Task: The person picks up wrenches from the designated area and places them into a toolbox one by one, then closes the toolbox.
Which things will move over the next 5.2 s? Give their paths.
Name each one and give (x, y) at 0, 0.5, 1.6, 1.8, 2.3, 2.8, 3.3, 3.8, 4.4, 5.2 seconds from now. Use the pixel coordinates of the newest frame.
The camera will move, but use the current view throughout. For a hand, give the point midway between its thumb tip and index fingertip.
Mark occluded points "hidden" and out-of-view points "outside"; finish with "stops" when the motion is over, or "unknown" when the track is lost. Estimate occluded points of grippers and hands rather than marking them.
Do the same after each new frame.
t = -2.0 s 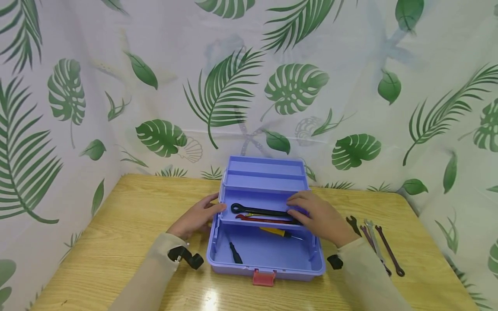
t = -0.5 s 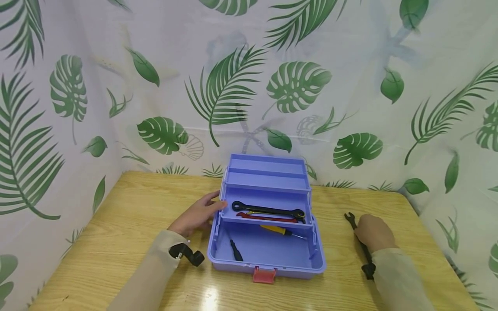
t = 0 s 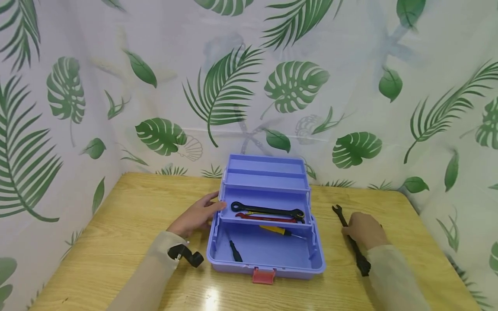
large black open-end wrench: (349, 236) (348, 232) (337, 213) (336, 213) (334, 213) (334, 213) (334, 215) (335, 215) (333, 214) (334, 208)
right hand: (347, 226) (356, 244) (343, 224) (342, 224) (342, 224) (343, 225) (343, 226) (345, 226) (343, 225) (342, 216)

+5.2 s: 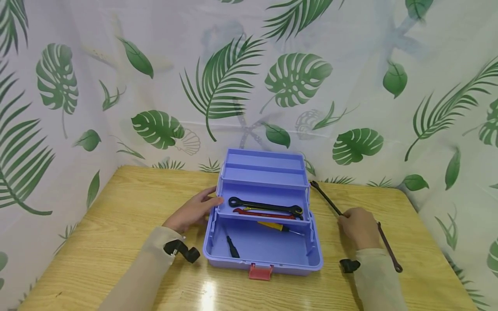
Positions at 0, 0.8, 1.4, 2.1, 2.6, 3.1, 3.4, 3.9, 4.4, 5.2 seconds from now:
large black open-end wrench: (333, 206) (332, 177) (302, 181) (287, 190) (283, 194) (271, 202) (268, 205) stops
right hand: (341, 213) (342, 187) (324, 189) (312, 195) (307, 197) (296, 201) (291, 201) (289, 205) (299, 199) (372, 231)

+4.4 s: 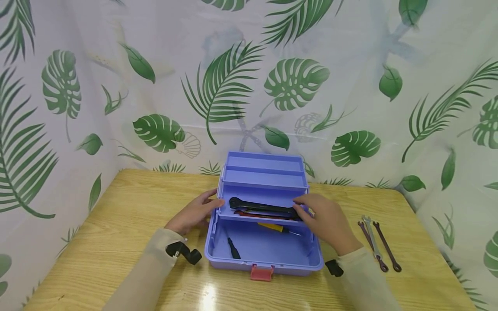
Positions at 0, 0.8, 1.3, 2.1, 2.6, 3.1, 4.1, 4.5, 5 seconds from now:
silver wrench: (373, 238) (371, 231) (368, 229) (350, 218) (342, 217) (336, 215) (335, 214) (330, 213) (327, 200)
right hand: (299, 200) (371, 231) (369, 233) (354, 223) (346, 224) (340, 221) (339, 221) (334, 217) (336, 199)

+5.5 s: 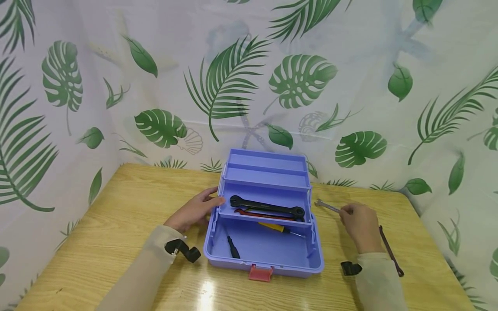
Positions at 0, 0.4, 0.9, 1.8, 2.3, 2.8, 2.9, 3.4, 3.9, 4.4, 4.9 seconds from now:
silver wrench: (334, 208) (330, 218) (334, 218) (340, 209) (341, 194) (336, 191) (333, 192) (333, 192) (301, 202) (281, 206) (273, 212)
right hand: (340, 208) (337, 223) (339, 226) (342, 215) (344, 201) (338, 197) (337, 196) (334, 194) (309, 205) (295, 207) (290, 209)

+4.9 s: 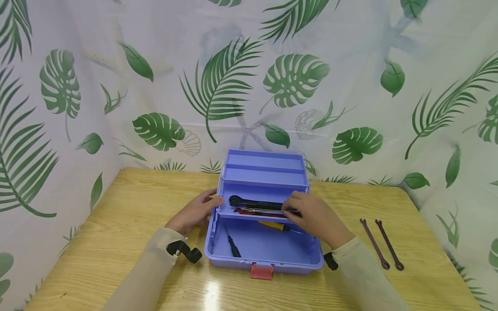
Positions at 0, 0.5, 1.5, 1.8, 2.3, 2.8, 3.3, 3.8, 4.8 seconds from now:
purple wrench: (374, 243) (374, 243) (369, 231) (360, 234) (355, 229) (350, 224) (341, 214) stops
right hand: (288, 207) (299, 201) (369, 228) (359, 226) unknown

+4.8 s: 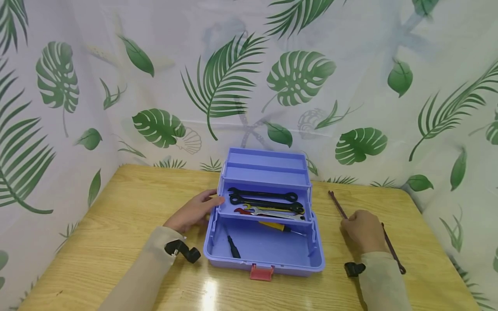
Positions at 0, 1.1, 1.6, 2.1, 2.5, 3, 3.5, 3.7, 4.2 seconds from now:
purple wrench: (342, 213) (330, 182) (326, 178) (291, 192) (274, 205) (269, 206) stops
right hand: (347, 221) (338, 195) (335, 192) (309, 199) (298, 206) (292, 205) (290, 205) (289, 205) (311, 194)

